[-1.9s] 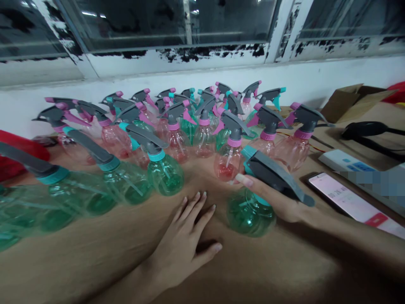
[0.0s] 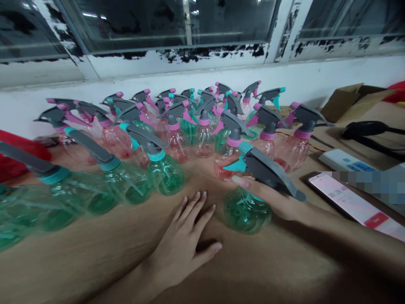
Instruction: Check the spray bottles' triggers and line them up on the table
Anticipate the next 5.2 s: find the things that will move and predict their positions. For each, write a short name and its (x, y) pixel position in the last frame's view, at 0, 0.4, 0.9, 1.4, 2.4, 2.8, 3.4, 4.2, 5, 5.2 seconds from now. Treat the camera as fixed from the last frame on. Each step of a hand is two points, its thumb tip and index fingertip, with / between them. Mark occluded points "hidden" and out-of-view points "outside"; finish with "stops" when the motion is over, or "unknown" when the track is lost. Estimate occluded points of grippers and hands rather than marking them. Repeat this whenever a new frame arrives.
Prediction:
green spray bottle with grey and teal trigger: (250, 198) (250, 198) (250, 198) (256, 207) (251, 204) (251, 204) (251, 204) (250, 204) (250, 200) (249, 199)
right hand: (235, 182)/(225, 159) (235, 183)/(225, 160) (234, 183)/(225, 162) (241, 187)/(236, 188) (234, 188)/(221, 186) (234, 187)/(220, 170) (234, 186)/(220, 170) (234, 186)/(227, 189) unknown

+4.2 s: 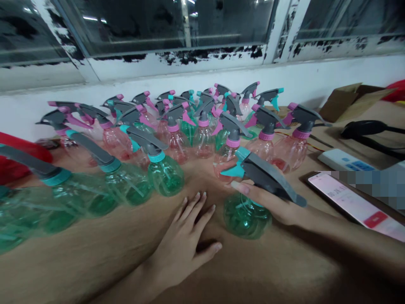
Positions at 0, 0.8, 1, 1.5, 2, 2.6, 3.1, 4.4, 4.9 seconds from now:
green spray bottle with grey and teal trigger: (249, 203) (249, 200) (249, 199) (241, 192) (201, 170) (197, 158) stops
pink spray bottle with grey and pink trigger: (227, 155) (227, 155) (227, 155) (227, 155) (227, 155) (227, 155) (227, 155) (255, 211) (251, 204)
left hand: (218, 244)/(215, 208) (220, 245)/(214, 209) (220, 245)/(215, 209) (224, 256)/(215, 224) (231, 277)/(222, 238) (229, 275)/(222, 237) (217, 259)/(222, 233) (263, 244)/(243, 198) (257, 235)/(239, 191)

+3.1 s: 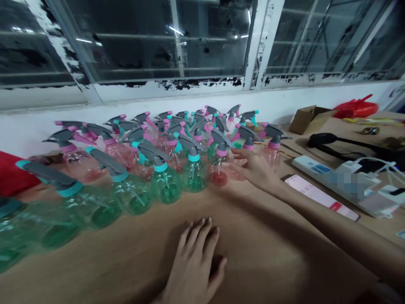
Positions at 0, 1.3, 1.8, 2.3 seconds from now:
pink spray bottle with grey and pink trigger: (220, 162) (245, 207) (241, 202) (238, 192)
left hand: (216, 256)/(219, 231) (252, 234)/(235, 198) (248, 228)/(231, 192) (221, 237)/(213, 201)
right hand: (227, 164)/(230, 153) (240, 201)/(234, 172) (230, 186)/(225, 179) (225, 175)/(222, 171)

